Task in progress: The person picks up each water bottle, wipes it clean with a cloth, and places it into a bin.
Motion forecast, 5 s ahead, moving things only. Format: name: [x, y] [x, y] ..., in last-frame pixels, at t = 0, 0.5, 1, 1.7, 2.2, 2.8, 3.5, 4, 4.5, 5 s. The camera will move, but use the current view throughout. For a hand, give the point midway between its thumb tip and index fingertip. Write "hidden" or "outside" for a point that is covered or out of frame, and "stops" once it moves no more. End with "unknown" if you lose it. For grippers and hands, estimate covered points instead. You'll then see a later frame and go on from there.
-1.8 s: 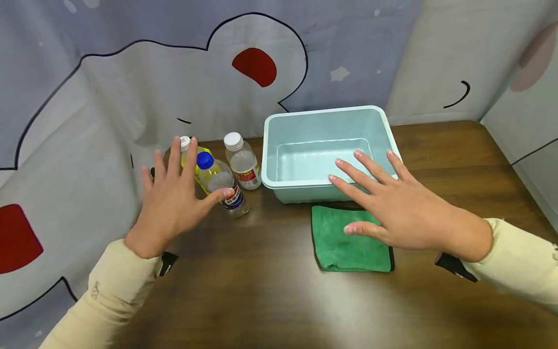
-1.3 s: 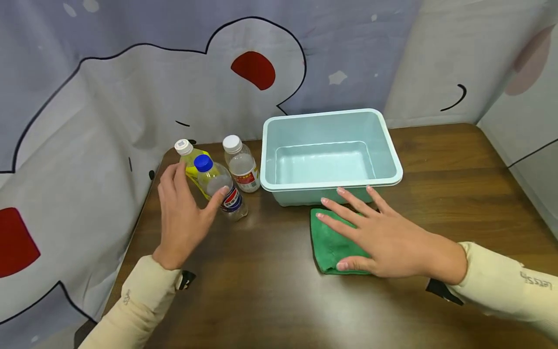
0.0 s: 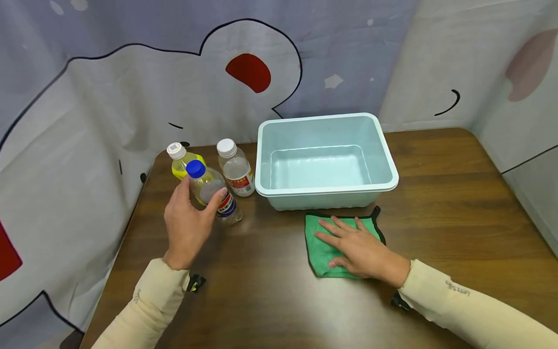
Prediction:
clear Pepsi bottle with blue cap: [216, 194] [216, 195] [223, 199] [230, 203] [236, 206] [241, 208] [251, 213] [259, 215] [271, 215] [278, 216]
green cloth with black trim: [336, 248] [337, 247] [342, 247] [346, 239] [350, 238] [354, 240] [360, 243] [365, 247] [370, 246] [373, 241]
left hand: [210, 185] [211, 190] [218, 193] [226, 201] [231, 201] [238, 203] [249, 205] [257, 208] [268, 206] [277, 208]
right hand: [318, 248] [323, 241] [334, 230] [338, 222] [341, 218] [347, 218] [354, 219] [354, 218] [359, 216] [363, 212]

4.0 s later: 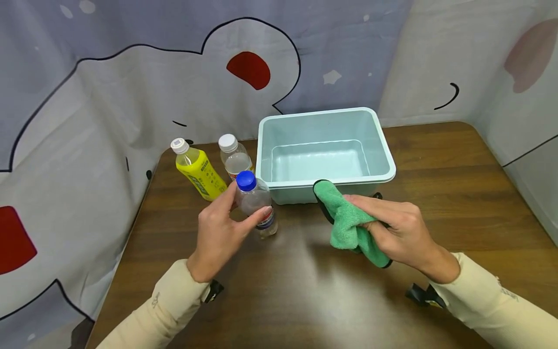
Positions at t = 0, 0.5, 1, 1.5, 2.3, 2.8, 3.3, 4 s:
clear Pepsi bottle with blue cap: [258, 206] [269, 206] [276, 206] [284, 208] [303, 208] [318, 210] [325, 213] [323, 211]
green cloth with black trim: [351, 225] [354, 224] [355, 220] [355, 218] [360, 214] [368, 207] [367, 203] [354, 205]
left hand: [256, 200] [267, 198] [276, 199] [283, 199] [303, 198] [318, 200] [324, 204] [323, 203]
right hand: [350, 207] [354, 205] [358, 201] [359, 199] [360, 196] [371, 191] [370, 188] [350, 191]

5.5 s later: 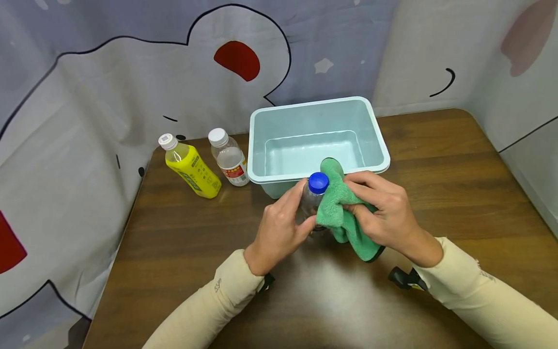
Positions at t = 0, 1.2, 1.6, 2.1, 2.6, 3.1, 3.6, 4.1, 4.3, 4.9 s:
green cloth with black trim: [342, 210] [348, 224] [350, 225] [348, 234] [346, 241] [354, 232] [367, 217] [357, 204] [355, 205] [353, 209]
right hand: [337, 191] [341, 198] [343, 201] [340, 209] [342, 219] [347, 210] [360, 196] [350, 184] [347, 185] [351, 189]

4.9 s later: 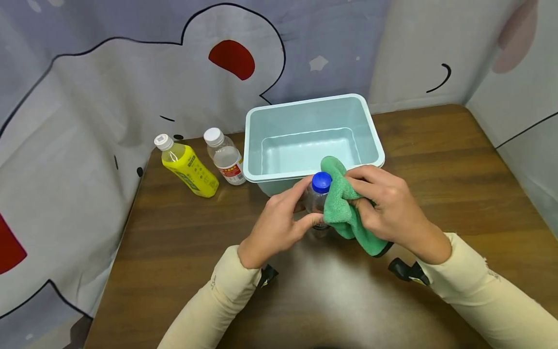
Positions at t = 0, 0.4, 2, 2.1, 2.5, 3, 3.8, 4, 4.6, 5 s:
green cloth with black trim: [346, 207] [346, 212] hidden [348, 246] [356, 245] [373, 221] [351, 218] [347, 229] [349, 250] [368, 244]

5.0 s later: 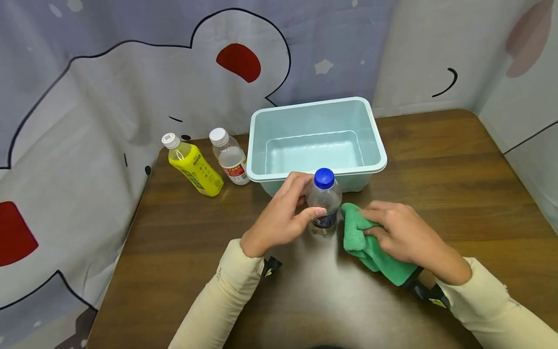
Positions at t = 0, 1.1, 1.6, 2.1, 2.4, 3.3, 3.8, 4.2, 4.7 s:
clear Pepsi bottle with blue cap: [324, 203] [325, 207] [328, 207] [318, 206] [315, 206] [311, 205] [307, 196] [299, 178] [290, 153]
green cloth with black trim: [368, 245] [355, 233] [364, 222] [354, 223] [355, 224] [362, 223] [367, 226] [373, 223] [375, 221]
left hand: [320, 195] [328, 197] [329, 199] [318, 198] [316, 198] [312, 197] [308, 191] [301, 175] [290, 145]
right hand: [353, 220] [353, 211] [359, 212] [348, 214] [340, 220] [349, 219] [363, 207] [368, 202] [373, 200]

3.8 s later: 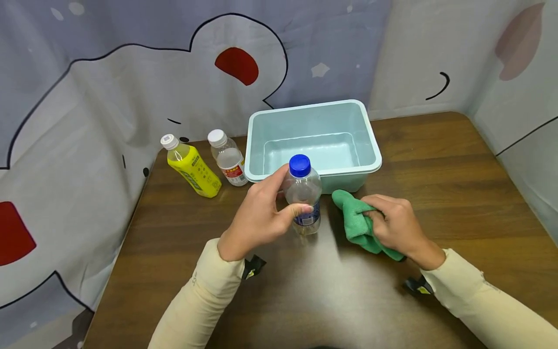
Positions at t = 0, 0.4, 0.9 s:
clear Pepsi bottle with blue cap: [303, 195] [296, 177] [287, 152]
left hand: [305, 190] [297, 173] [287, 145]
right hand: [359, 206] [363, 201] [368, 199]

